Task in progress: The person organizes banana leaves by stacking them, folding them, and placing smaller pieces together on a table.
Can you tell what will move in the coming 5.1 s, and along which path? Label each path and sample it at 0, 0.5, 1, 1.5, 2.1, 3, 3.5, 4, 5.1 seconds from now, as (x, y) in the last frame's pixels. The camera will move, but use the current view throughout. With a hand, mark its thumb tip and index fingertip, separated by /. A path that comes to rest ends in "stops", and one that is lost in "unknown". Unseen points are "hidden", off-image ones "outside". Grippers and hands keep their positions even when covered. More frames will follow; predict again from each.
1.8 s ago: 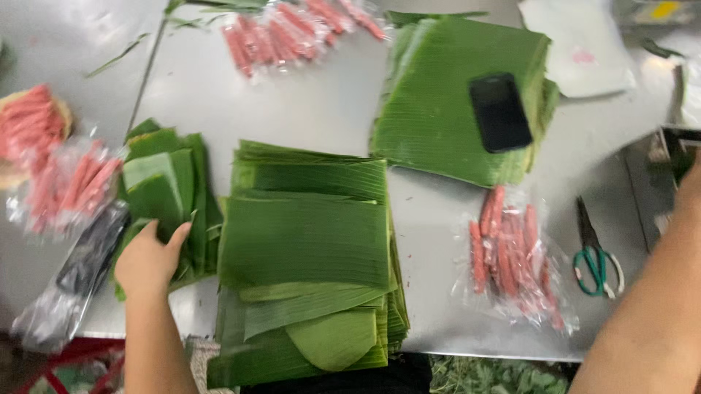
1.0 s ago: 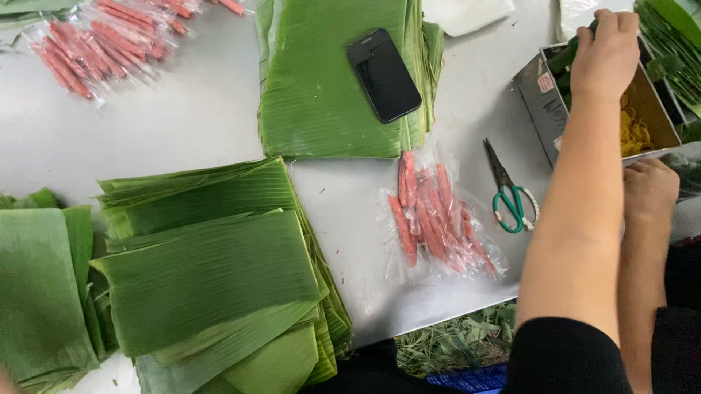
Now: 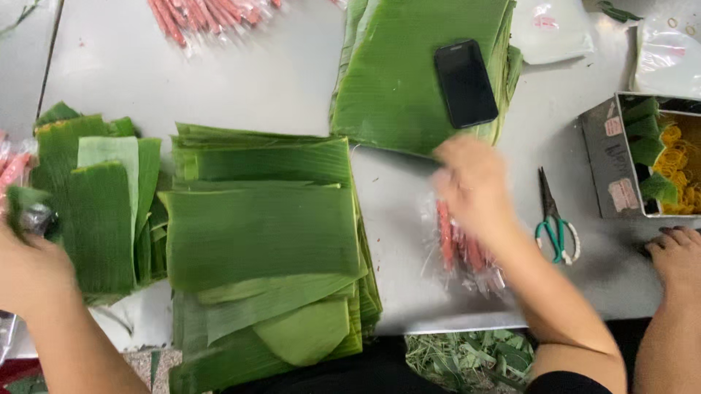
wide banana leaf sheet: (263, 235) (243, 252) (266, 259) (280, 251) (274, 240) (274, 240) (274, 240) (273, 240) (263, 232)
small dark banana leaf piece: (24, 208) (21, 273) outside (260, 252) (250, 237) (261, 265) (272, 260) hidden hidden
plastic-wrapped pink sausage: hidden hidden hidden hidden hidden (460, 235) (315, 244) hidden hidden
left hand: (40, 245)/(20, 232) (39, 262)/(38, 240) (49, 358)/(17, 348) (276, 273)/(275, 233) (253, 255)/(263, 229) (284, 293)/(282, 242) (282, 283)/(286, 269) (280, 259)/(279, 243) (251, 253)/(247, 243)
right hand: (445, 182)/(448, 162) (338, 268)/(329, 257) (377, 182)/(377, 167) (338, 278)/(321, 256) (518, 209)/(517, 192) (441, 248)/(457, 245) (346, 261)/(337, 251) (314, 265)/(302, 251) (328, 229)/(320, 211)

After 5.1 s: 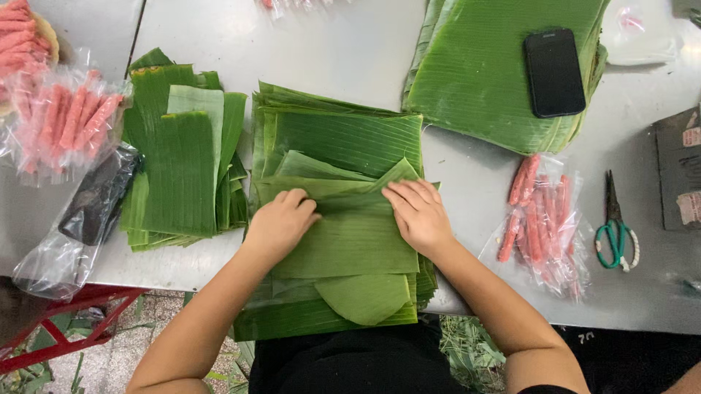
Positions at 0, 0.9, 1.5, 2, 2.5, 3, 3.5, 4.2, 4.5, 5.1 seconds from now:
wide banana leaf sheet: (348, 194) (348, 193) (386, 204) (407, 220) (515, 199) outside hidden hidden hidden hidden
tapered banana leaf sheet: (350, 241) (350, 241) (350, 241) (350, 241) (350, 241) (344, 229) (333, 158) (257, 230) (335, 227) (390, 208)
pale banana leaf strip: hidden hidden hidden hidden hidden hidden (358, 251) (358, 206) (455, 128) (337, 215)
narrow banana leaf strip: hidden hidden hidden hidden hidden hidden hidden hidden (466, 127) (408, 232)
left hand: (315, 219)/(312, 209) (313, 195)/(316, 185) (364, 225)/(358, 184) (373, 234)/(373, 198) (375, 257)/(374, 215) (338, 269)/(340, 253) (290, 222)/(298, 206) (262, 262)/(268, 246) (364, 262)/(373, 239) (355, 231)/(356, 222)
right hand: (391, 205)/(387, 187) (392, 200)/(395, 172) (405, 207)/(418, 168) (429, 222)/(435, 190) (525, 206)/(536, 191) outside outside (419, 202)/(423, 191) (472, 186)/(489, 175) (412, 240)/(403, 222)

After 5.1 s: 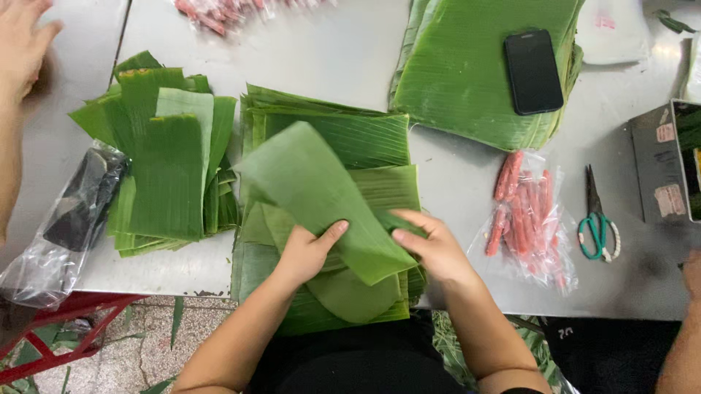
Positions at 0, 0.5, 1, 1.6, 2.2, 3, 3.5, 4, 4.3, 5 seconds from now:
tapered banana leaf sheet: (367, 197) (367, 197) (367, 197) (367, 197) (367, 205) (344, 212) (351, 211) (353, 195) (379, 207) (416, 229)
pale banana leaf strip: (323, 202) (355, 213) (355, 213) hidden hidden hidden hidden hidden hidden hidden
narrow banana leaf strip: (394, 224) (410, 152) (293, 208) (317, 225) hidden hidden hidden hidden hidden hidden
left hand: (343, 225)/(343, 217) (347, 233)/(372, 242) (286, 212)/(304, 189) (315, 254)/(329, 239) (338, 226)/(337, 209) (320, 233)/(313, 220) (309, 225)/(316, 219) (314, 211)/(316, 201) (342, 230)/(338, 188) (357, 244)/(372, 224)
right hand: (399, 232)/(389, 214) (473, 208)/(479, 186) (479, 209)/(486, 207) (510, 221)/(518, 213) (355, 247)/(349, 225) (379, 213)/(373, 199) (380, 216)/(380, 196) (387, 202)/(385, 174) (414, 190)/(418, 164) (425, 227)/(403, 215)

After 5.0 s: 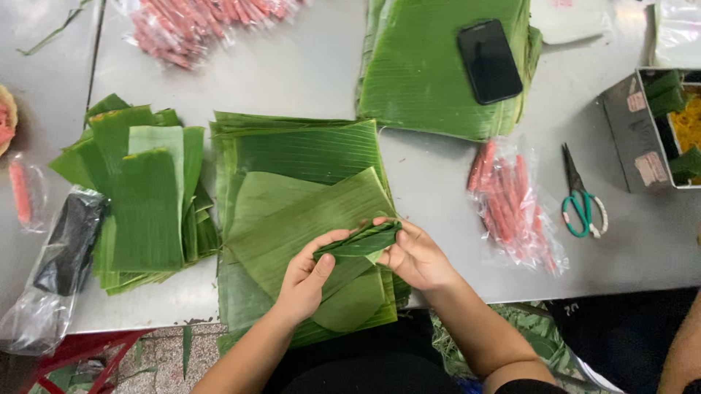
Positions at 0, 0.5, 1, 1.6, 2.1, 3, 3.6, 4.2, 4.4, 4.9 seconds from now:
light green banana leaf sheet: (312, 230) (321, 225) (329, 213) (293, 193) stops
pale rectangular banana leaf piece: (160, 151) (160, 151) (160, 151) (160, 151) (183, 196) (183, 189) (327, 216) (296, 229) (296, 231) (303, 228)
broad banana leaf piece: (147, 211) (147, 211) (147, 211) (129, 199) (91, 180) (367, 220) (355, 148) (359, 188) (361, 199) (373, 196)
left hand: (333, 255)/(348, 233) (333, 286)/(344, 241) (326, 267)/(330, 236) (148, 217)/(133, 197) (143, 211)/(112, 200) (174, 200)/(135, 183) (334, 247)/(318, 187) (321, 252)/(335, 233) (322, 256)/(340, 234) (319, 257)/(330, 230)

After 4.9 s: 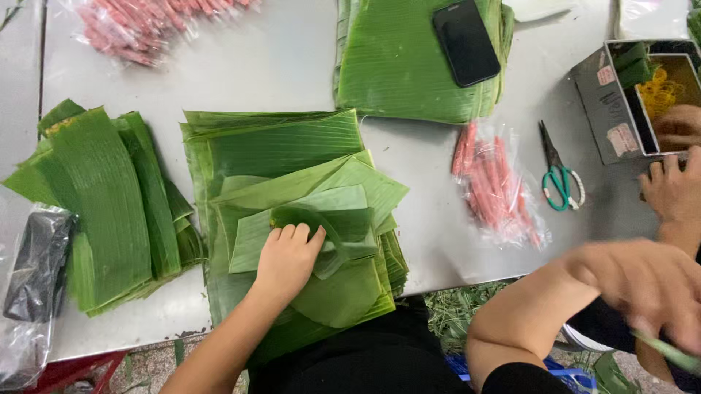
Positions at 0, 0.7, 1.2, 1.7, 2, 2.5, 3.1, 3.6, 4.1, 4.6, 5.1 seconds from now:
pale rectangular banana leaf piece: (296, 227) (297, 226) (314, 224) (324, 230) hidden hidden hidden hidden hidden hidden hidden
broad banana leaf piece: (367, 192) (367, 192) (367, 192) (355, 197) (344, 205) (322, 212) (319, 193) (341, 210) (344, 225) (645, 111) hidden
plastic-wrapped pink sausage: (460, 151) (457, 144) (327, 237) hidden hidden hidden hidden hidden hidden hidden hidden
long banana leaf piece: (109, 202) (109, 202) (109, 202) (109, 202) (109, 202) (109, 202) (109, 202) (109, 202) (109, 202) (109, 202) (60, 178)
left hand: (314, 255)/(324, 227) (308, 255)/(311, 243) (320, 251)/(319, 244) (304, 244)/(306, 231) (297, 241)/(299, 228) (288, 234)/(287, 226) (279, 215)/(280, 209) (309, 237)/(306, 204) (320, 236)/(329, 221) (202, 211)/(172, 185) (96, 231)/(64, 229)
right hand: (584, 199)/(588, 185) (468, 146)/(484, 150) (348, 253)/(344, 235) (350, 233)/(343, 220) (356, 224)/(349, 212) (354, 210)/(352, 192) (362, 200)/(350, 171) (366, 203)/(367, 165) (381, 206)/(363, 188) (621, 129)/(626, 120) (622, 143)/(624, 137)

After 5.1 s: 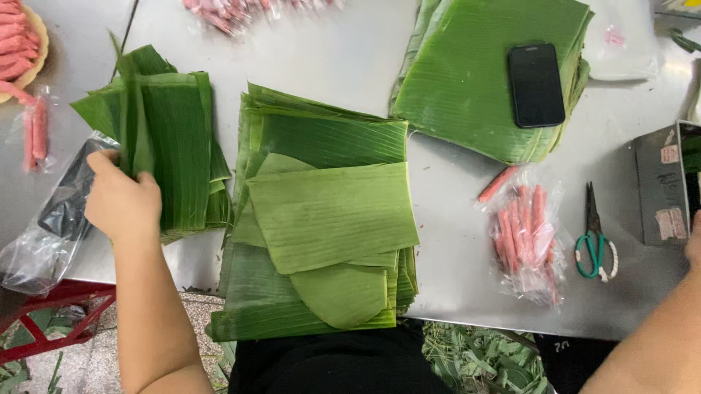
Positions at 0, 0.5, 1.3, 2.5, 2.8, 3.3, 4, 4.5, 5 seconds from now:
long banana leaf piece: (131, 115) (253, 138) (323, 194) (387, 201) (376, 201) (359, 221) (342, 209) (346, 193) (366, 207)
dark green banana leaf piece: (137, 126) (230, 158) (194, 192) (346, 229) (353, 221) (345, 225) hidden hidden hidden
plastic-wrapped pink sausage: (497, 184) (497, 184) (497, 184) (339, 240) hidden hidden hidden hidden hidden
left hand: (143, 172)/(116, 162) (266, 194)/(266, 191) (232, 212)/(224, 211) (326, 256)/(337, 247) (331, 227)/(328, 209) (315, 235)/(310, 225) (306, 227)/(307, 212) (306, 204)/(302, 188) (322, 230)/(321, 188)
right hand: (670, 222)/(673, 216) (395, 240)/(397, 211) (384, 236)/(371, 223) (363, 263)/(355, 243) (363, 246)/(353, 227) (369, 232)/(365, 220) (373, 220)/(371, 201) (383, 208)/(382, 177) (397, 201)/(399, 175)

